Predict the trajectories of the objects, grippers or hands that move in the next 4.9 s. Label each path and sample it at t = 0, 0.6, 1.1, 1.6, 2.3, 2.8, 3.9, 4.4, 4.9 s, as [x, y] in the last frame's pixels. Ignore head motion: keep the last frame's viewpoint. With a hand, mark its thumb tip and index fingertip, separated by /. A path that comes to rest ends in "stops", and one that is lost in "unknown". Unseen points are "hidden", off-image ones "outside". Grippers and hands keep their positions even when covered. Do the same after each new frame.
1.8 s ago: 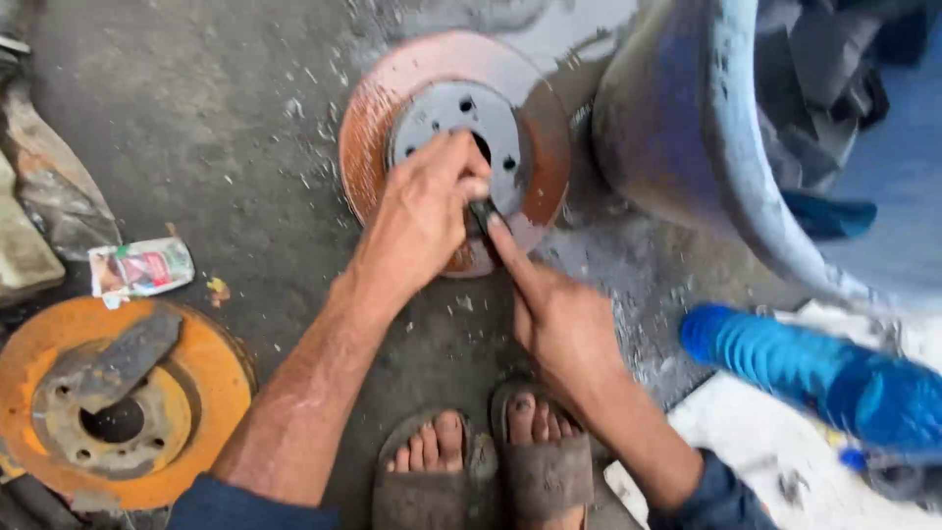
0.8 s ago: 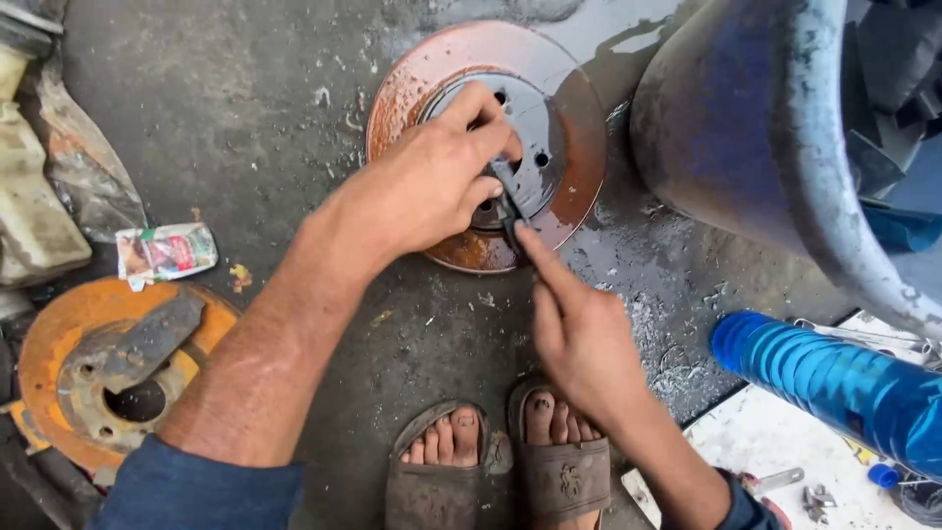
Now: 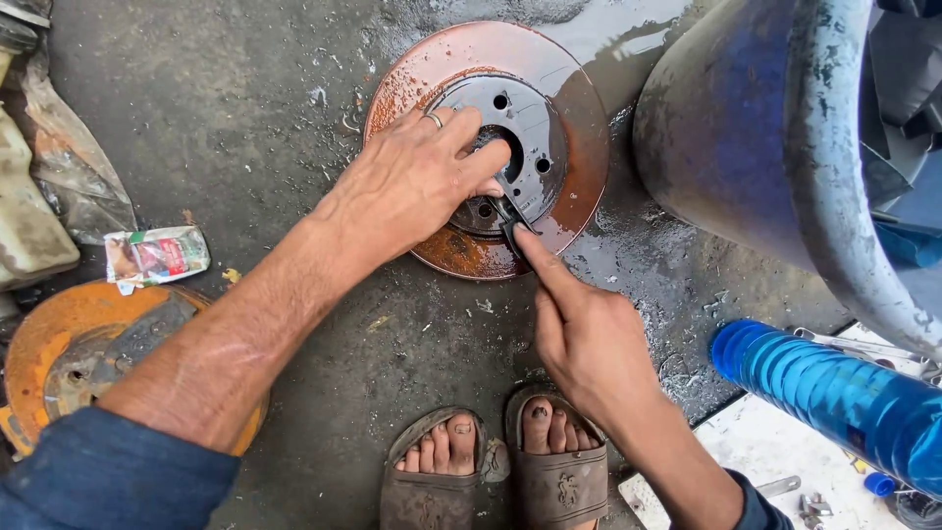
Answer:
folded black sandpaper: [512, 236] [507, 242] [487, 215] [481, 212] [521, 238] [510, 224] [524, 223] [550, 290] hidden
left hand: [499, 185]/[473, 165] [467, 166]/[480, 174] [455, 163]/[478, 166] [439, 161]/[478, 172] [448, 162]/[478, 174] [450, 168]/[477, 171] [488, 177]/[505, 173] [472, 176]/[506, 162] [478, 183]/[495, 153]
right hand: [548, 296]/[525, 229] [539, 310]/[521, 239] [522, 287]/[502, 214] [507, 275]/[492, 205] [539, 308]/[518, 232] [527, 290]/[503, 213] [541, 293]/[521, 216] [593, 359]/[558, 280] [736, 179]/[718, 168]

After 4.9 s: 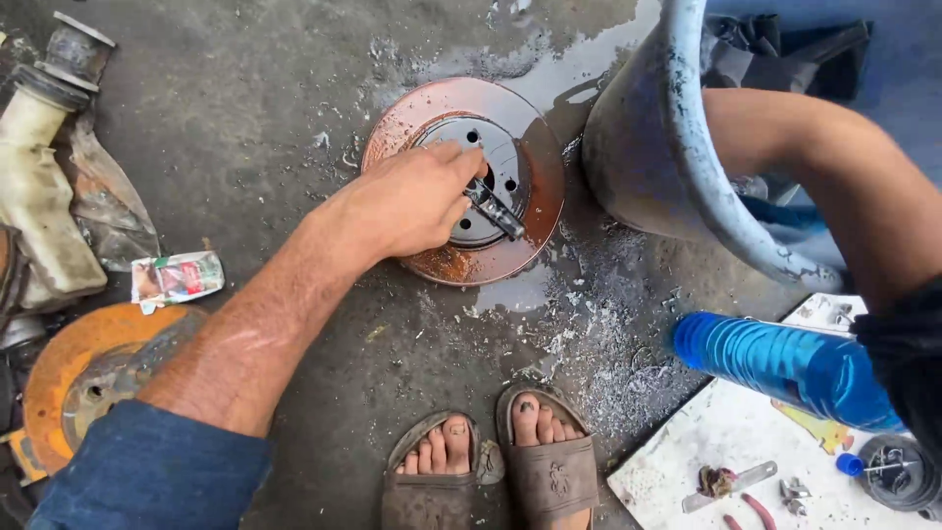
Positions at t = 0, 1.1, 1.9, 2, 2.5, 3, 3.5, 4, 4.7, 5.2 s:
left hand: [461, 199]/[473, 175] [461, 209]/[466, 197] [460, 204]/[462, 199] [455, 200]/[460, 200] [473, 211]/[470, 204] [453, 228]/[438, 226] [436, 211]/[445, 203] [461, 223]/[458, 212] [457, 210]/[460, 206] [444, 185]/[473, 172]
right hand: [661, 182]/[649, 176] [514, 276]/[490, 219] [504, 282]/[485, 224] [490, 267]/[470, 215] [509, 282]/[485, 227] [519, 281]/[496, 220] [517, 279]/[490, 213] [511, 284]/[487, 223] [480, 263]/[468, 206] [507, 259]/[485, 216]

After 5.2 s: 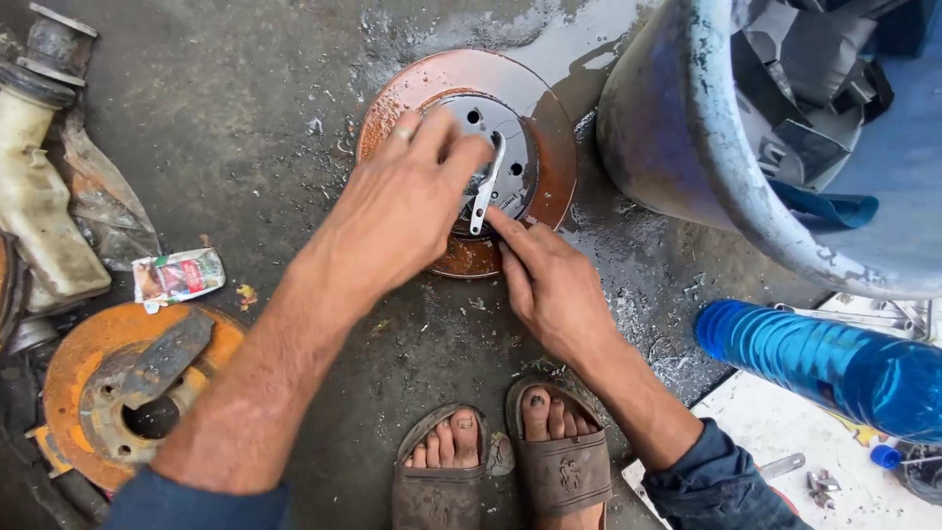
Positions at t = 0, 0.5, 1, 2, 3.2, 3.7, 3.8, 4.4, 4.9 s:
silver metal lever: [487, 184] [457, 202] [437, 231] [451, 220] [430, 271] [445, 268] [451, 253] [436, 224] [440, 221]
folded black sandpaper: hidden [557, 256] [474, 226] hidden [496, 289] [485, 282] [505, 289] [498, 237] [481, 233]
left hand: [438, 181]/[469, 165] [436, 227]/[437, 215] [438, 251]/[436, 256] [445, 245]/[445, 240] [467, 269]/[470, 277] [468, 273]/[468, 287] [463, 266]/[468, 271] [424, 246]/[424, 243] [428, 245]/[428, 246]
right hand: [510, 256]/[486, 210] [562, 274]/[557, 222] [471, 275]/[449, 217] [495, 282]/[462, 214] [499, 310]/[497, 273] [493, 281]/[476, 286] [478, 296]/[489, 236] [477, 238]/[482, 201] [459, 260]/[439, 229]

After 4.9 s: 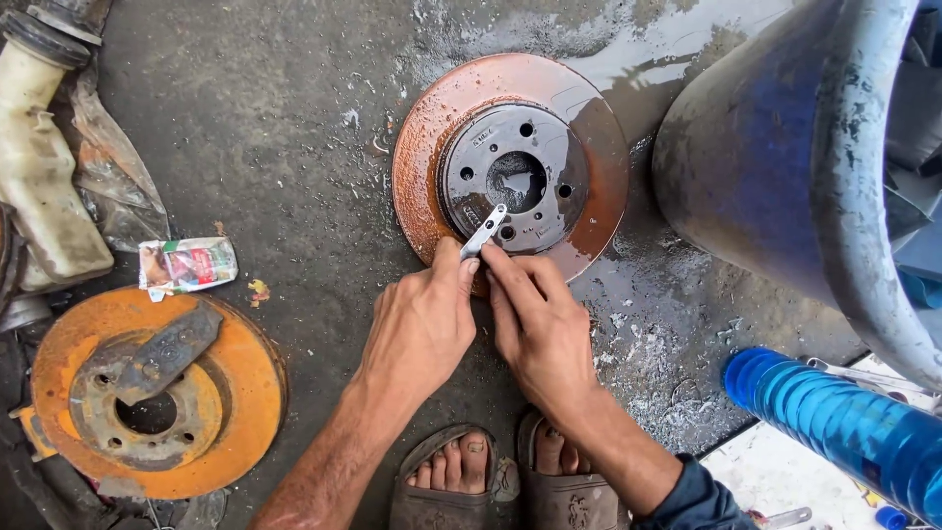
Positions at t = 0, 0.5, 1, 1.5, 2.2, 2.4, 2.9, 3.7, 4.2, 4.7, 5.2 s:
folded black sandpaper: [525, 257] [506, 250] [509, 249] [511, 249] [517, 242] [517, 242] [518, 257] [552, 276] [574, 289] [569, 283] [504, 264]
left hand: [465, 263]/[462, 261] [466, 260]/[459, 249] [472, 270]/[466, 273] [458, 266]/[457, 255] [472, 268]/[465, 267] [471, 267]/[464, 272] [473, 268]/[464, 275] [473, 278]/[465, 270] [463, 265]/[463, 286] [453, 270]/[454, 270] [459, 271]/[450, 274]
right hand: [497, 282]/[481, 248] [504, 294]/[481, 233] [522, 285]/[491, 237] [519, 292]/[492, 237] [518, 281]/[494, 218] [518, 289]/[488, 220] [519, 302]/[489, 229] [528, 299]/[513, 225] [597, 284]/[558, 269] [562, 283]/[566, 242] [487, 301]/[470, 243]

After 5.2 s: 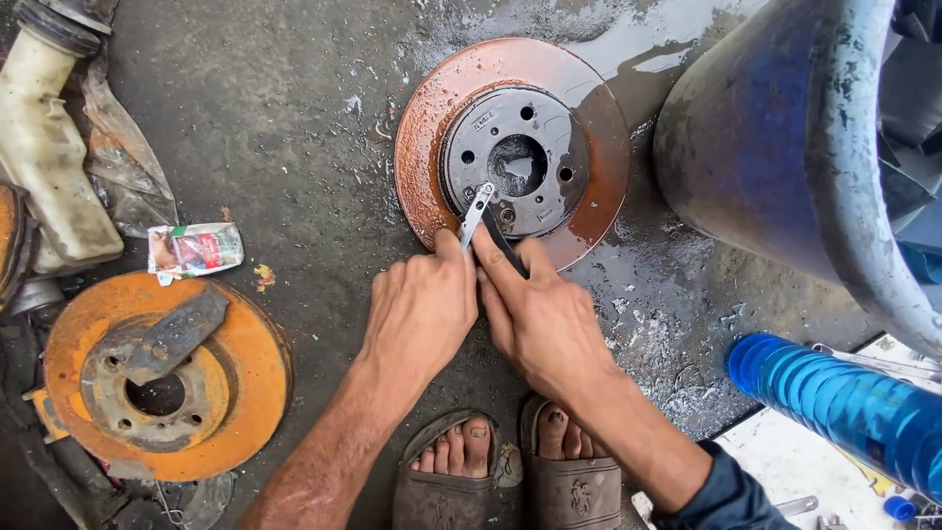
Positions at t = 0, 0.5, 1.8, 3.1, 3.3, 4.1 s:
left hand: [459, 255]/[451, 259] [464, 265]/[450, 265] [461, 253]/[441, 236] [464, 256]/[447, 264] [467, 255]/[444, 256] [468, 266]/[445, 266]
right hand: [487, 282]/[470, 226] [497, 277]/[481, 209] [487, 295]/[471, 227] [497, 284]/[472, 218] [494, 290]/[472, 227] [508, 276]/[480, 207]

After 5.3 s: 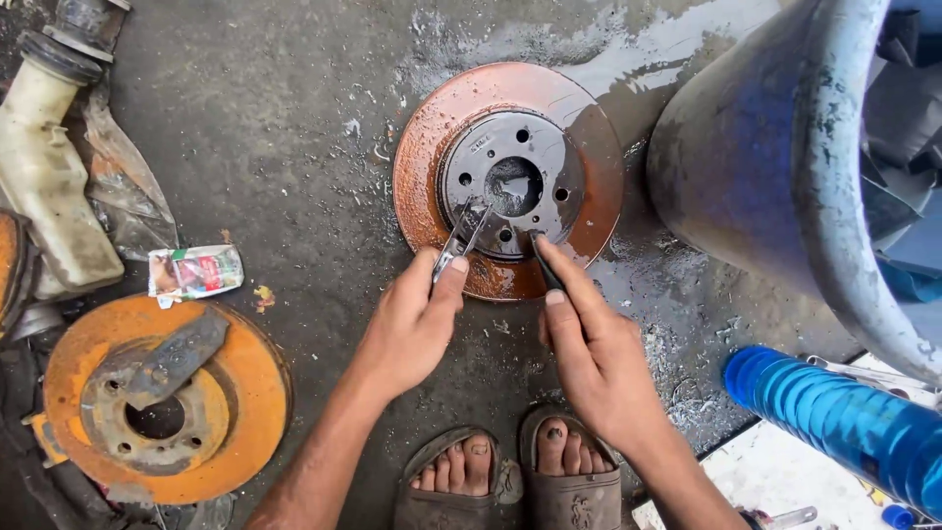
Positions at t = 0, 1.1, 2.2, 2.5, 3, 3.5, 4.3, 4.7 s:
silver metal lever: [455, 247] [483, 238] [490, 241] [487, 232] [487, 248] [493, 244] stops
folded black sandpaper: [546, 265] [517, 247] [530, 248] [523, 254] [525, 249] [530, 253] stops
left hand: [460, 265]/[458, 293] [479, 267]/[450, 287] [488, 270]/[456, 292] [481, 261]/[453, 277] [484, 273]/[458, 302] stops
right hand: [554, 299]/[541, 241] [510, 285]/[486, 223] [521, 291]/[500, 222] [515, 303]/[496, 233] [518, 292]/[492, 227] [516, 297]/[501, 229] [523, 305]/[509, 234] [523, 305]/[509, 234]

